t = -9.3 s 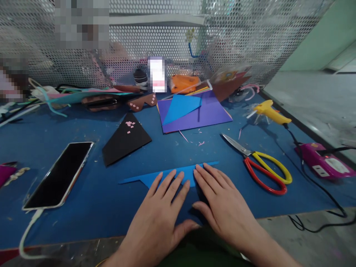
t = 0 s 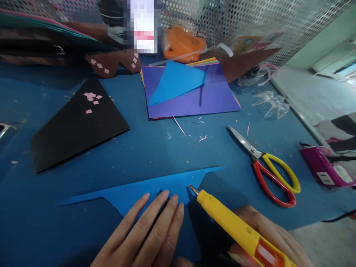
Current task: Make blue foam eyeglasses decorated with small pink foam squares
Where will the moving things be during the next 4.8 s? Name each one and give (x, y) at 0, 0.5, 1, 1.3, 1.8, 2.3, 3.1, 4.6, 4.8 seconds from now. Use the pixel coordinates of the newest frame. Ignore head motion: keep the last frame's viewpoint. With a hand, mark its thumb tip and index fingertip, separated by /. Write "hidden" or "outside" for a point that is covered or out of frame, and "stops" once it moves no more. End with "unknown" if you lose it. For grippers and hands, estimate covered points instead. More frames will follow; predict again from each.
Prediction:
small pink foam square: (88, 111) (88, 111) (88, 111) (88, 111) (88, 111) (88, 111) hidden (196, 177) (193, 178)
left hand: (180, 252)/(185, 213) (183, 253)/(185, 210) (185, 256)/(183, 210) (187, 259)/(185, 212) (181, 257)/(186, 214) outside/(179, 255) unknown

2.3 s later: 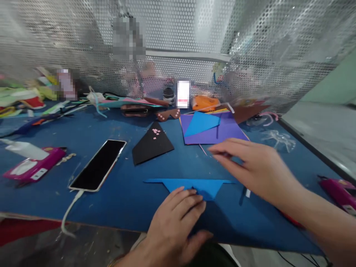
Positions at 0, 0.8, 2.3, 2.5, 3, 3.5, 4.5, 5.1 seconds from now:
small pink foam square: (155, 138) hidden (217, 181) (215, 182) (215, 183) (214, 182) (214, 179) (214, 178)
left hand: (211, 229)/(208, 205) (191, 231)/(193, 220) (210, 209)/(211, 193) (209, 209)/(210, 192) (209, 209)/(210, 193) (210, 208)/(210, 193) (210, 210)/(210, 192) (208, 211)/(209, 194)
right hand: (218, 154)/(210, 152) (152, 139)/(156, 135) (221, 176)/(219, 180) (220, 178)/(218, 181) (220, 178)/(217, 181) (219, 177)/(217, 180) (214, 211)/(213, 185) (217, 210)/(216, 185)

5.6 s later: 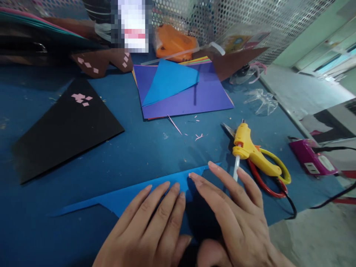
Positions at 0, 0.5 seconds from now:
right hand: (201, 262)/(194, 187) (254, 193)/(259, 163)

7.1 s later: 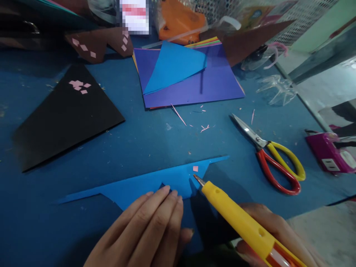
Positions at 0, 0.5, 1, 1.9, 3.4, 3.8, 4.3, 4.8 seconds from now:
yellow hot glue gun: hidden hidden (316, 219) (271, 144) stops
small pink foam square: hidden hidden hidden hidden (92, 91) (62, 54) (211, 185) (160, 172)
left hand: (185, 228)/(186, 205) (187, 230)/(185, 204) (182, 231)/(183, 203) (188, 262)/(184, 222) (193, 239)/(174, 215) (185, 247)/(175, 210) (184, 238)/(180, 205) (181, 241)/(178, 208)

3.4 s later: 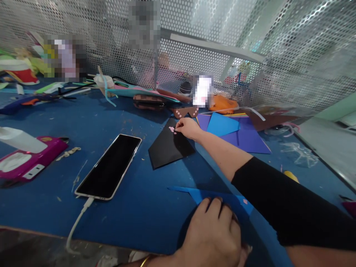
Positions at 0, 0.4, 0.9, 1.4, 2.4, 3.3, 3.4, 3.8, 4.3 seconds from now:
small pink foam square: (175, 130) (188, 119) (263, 203) (245, 177) (258, 211) (259, 215) (258, 215) (255, 215) (256, 205)
left hand: (253, 242)/(234, 221) (250, 241)/(238, 215) (250, 231)/(241, 211) (250, 230)/(240, 213) (248, 209)/(253, 210) (251, 210)/(255, 219) (250, 209)/(256, 220) (250, 210)/(255, 221) (249, 215)/(253, 214)
right hand: (172, 128)/(175, 125) (188, 121)/(189, 120) (263, 201)/(265, 198) (247, 176)/(249, 175) (263, 211)/(263, 209) (284, 236)/(264, 224) (278, 237)/(262, 228) (274, 239)/(258, 228) (275, 229)/(259, 215)

